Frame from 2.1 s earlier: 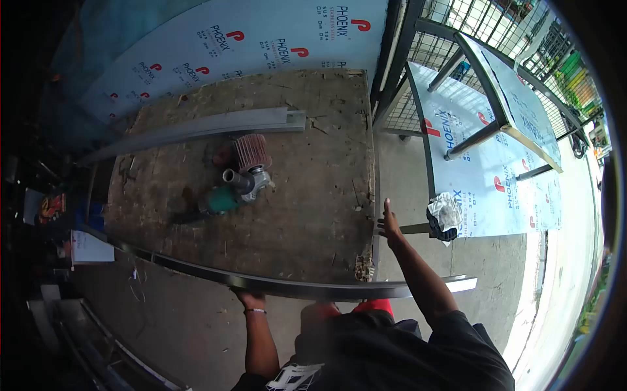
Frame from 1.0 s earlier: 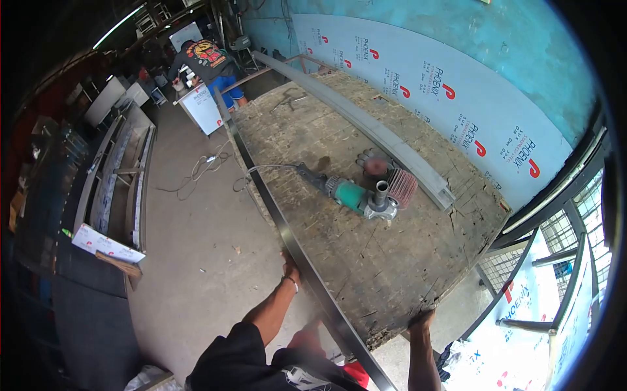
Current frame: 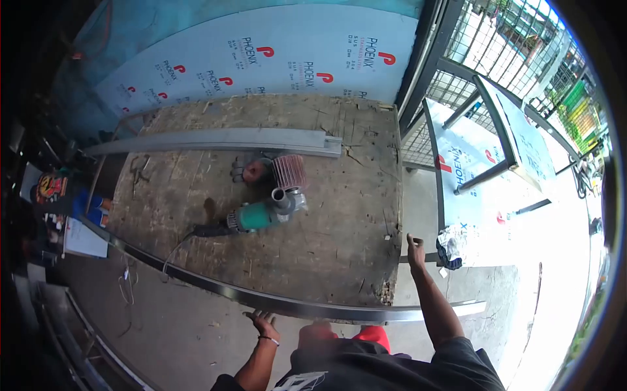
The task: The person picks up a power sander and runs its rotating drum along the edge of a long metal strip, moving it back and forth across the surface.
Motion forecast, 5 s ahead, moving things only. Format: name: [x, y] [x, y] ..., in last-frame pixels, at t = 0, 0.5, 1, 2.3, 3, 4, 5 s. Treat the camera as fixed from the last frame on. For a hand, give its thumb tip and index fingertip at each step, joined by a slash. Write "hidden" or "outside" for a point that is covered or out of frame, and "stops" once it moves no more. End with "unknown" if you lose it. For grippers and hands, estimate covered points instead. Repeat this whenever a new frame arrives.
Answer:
green power sander with abrasive drum: [258, 214] [258, 214] [259, 213] [273, 373] [289, 371] [235, 350] [232, 347]
left hand: [244, 309]/[258, 306] [177, 309]/[182, 304] [198, 223]/[213, 226] [162, 350]/[190, 348] [195, 337]/[228, 345] [167, 317]/[191, 315] [163, 314]/[183, 319]
right hand: [409, 232]/[414, 239] [327, 274]/[330, 270] [295, 167]/[283, 181] outside outside [250, 383]/outside [248, 379]/[259, 390]

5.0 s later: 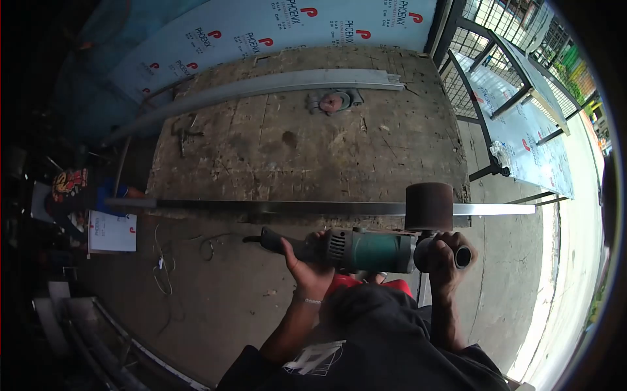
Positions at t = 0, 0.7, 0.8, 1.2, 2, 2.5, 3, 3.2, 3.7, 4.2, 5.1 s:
left hand: [280, 236]/[313, 231] [280, 236]/[311, 232] [278, 233]/[311, 231] [280, 236]/[310, 222] [282, 241]/[312, 219] [283, 234]/[318, 223] [283, 232]/[314, 232] [280, 235]/[310, 235] [283, 236]/[301, 218] [282, 229]/[299, 231] [267, 236]/[287, 238]
right hand: [442, 239]/[448, 255] [447, 240]/[454, 256] [448, 240]/[454, 255] [449, 247]/[456, 259] [464, 244]/[466, 251] [455, 242]/[457, 253] [441, 237]/[443, 249] [437, 236]/[439, 249] [441, 237]/[444, 249] [441, 233]/[448, 246] [435, 214]/[439, 231]

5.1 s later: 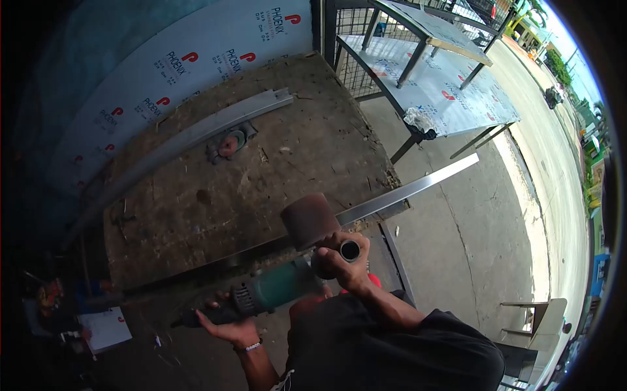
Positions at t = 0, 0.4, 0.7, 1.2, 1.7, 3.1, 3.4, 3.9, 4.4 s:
green power sander with abrasive drum: [278, 285] [346, 253] [351, 254] [322, 273] [398, 235] [338, 269] [326, 279] [452, 210] [360, 275]
left hand: [196, 308]/[213, 304] [249, 283]/[270, 278] [264, 284]/[283, 279] [239, 309]/[255, 303] [316, 257]/[336, 252] [260, 295]/[277, 290] [245, 315]/[261, 309] [392, 225]/[403, 223] [281, 314]/[296, 309]
right hand: [322, 245]/[338, 257] [397, 213]/[404, 224] [401, 222]/[406, 231] [370, 248]/[380, 252] [448, 206]/[453, 215] [383, 245]/[392, 250] [372, 248]/[379, 253] [486, 185]/[488, 192] [403, 247]/[407, 250]

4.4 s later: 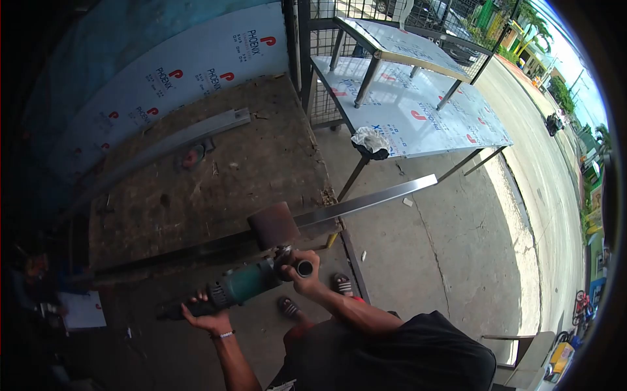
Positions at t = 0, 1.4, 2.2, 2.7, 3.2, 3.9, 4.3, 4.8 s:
green power sander with abrasive drum: [246, 282] [350, 244] [294, 259] [238, 277] [314, 256] [145, 301] [224, 281] [137, 299]
left hand: [181, 301]/[194, 300] [272, 279]/[287, 275] [219, 276]/[232, 275] [170, 294]/[182, 293] [244, 260]/[254, 261] [108, 310]/[115, 310] [176, 280]/[185, 279] [108, 304]/[113, 304]
right hand: [285, 263]/[294, 266] [392, 219]/[393, 225] [350, 238]/[356, 245] [296, 249]/[301, 257] [381, 225]/[382, 233] [178, 280]/[184, 287] [287, 246]/[288, 258] [164, 284]/[169, 290]

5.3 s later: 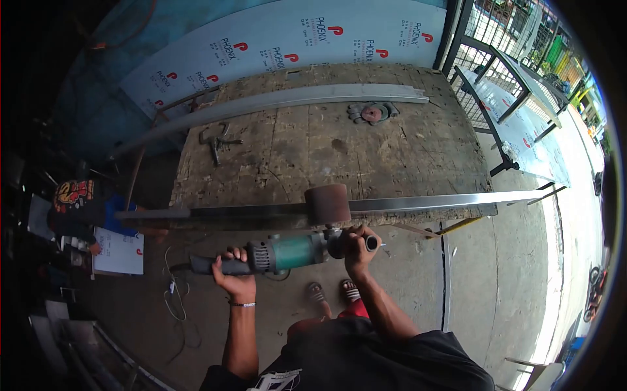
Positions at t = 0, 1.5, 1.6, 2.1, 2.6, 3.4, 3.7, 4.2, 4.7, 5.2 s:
green power sander with abrasive drum: [292, 251] [254, 248] [277, 250] [178, 245] [156, 243] [139, 240] [124, 239] [164, 241] [125, 236] [142, 234]
left hand: [217, 255]/[228, 256] [202, 242]/[210, 244] [222, 241]/[231, 243] [145, 242]/[150, 243] [127, 238]/[133, 239] [117, 238]/[122, 238] [103, 237]/[107, 238] [144, 232]/[149, 234] [111, 231]/[114, 232] [128, 225]/[132, 227]
right hand: [355, 229]/[355, 241] [321, 222]/[321, 236] [349, 220]/[348, 235] [212, 224]/[215, 234] [185, 226]/[189, 236] [157, 223]/[163, 232] [141, 228]/[144, 234] [192, 224]/[194, 235] [134, 225]/[136, 232] [158, 221]/[159, 231]

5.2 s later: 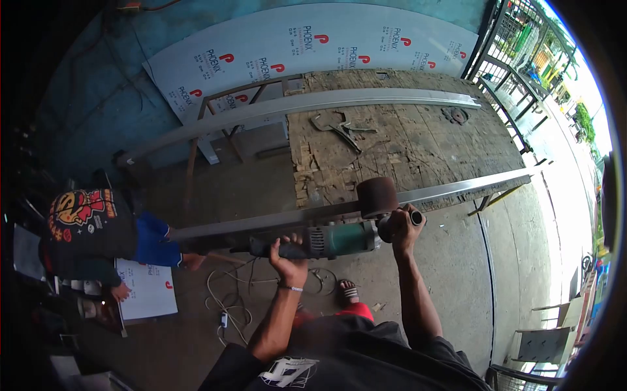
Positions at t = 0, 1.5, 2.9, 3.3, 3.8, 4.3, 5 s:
green power sander with abrasive drum: [347, 238] [354, 242] [231, 258] [172, 262] [232, 257] [189, 264] [361, 237]
left hand: [276, 238]/[286, 239] [286, 237]/[295, 239] [187, 253]/[194, 254] [138, 261]/[144, 262] [193, 254]/[200, 255] [149, 265]/[155, 266] [289, 235]/[298, 237]
right hand: [402, 206]/[405, 219] [409, 215]/[407, 224] [269, 239]/[273, 249] [185, 245]/[192, 252] [262, 236]/[269, 249] [203, 248]/[211, 253] [407, 214]/[412, 224]

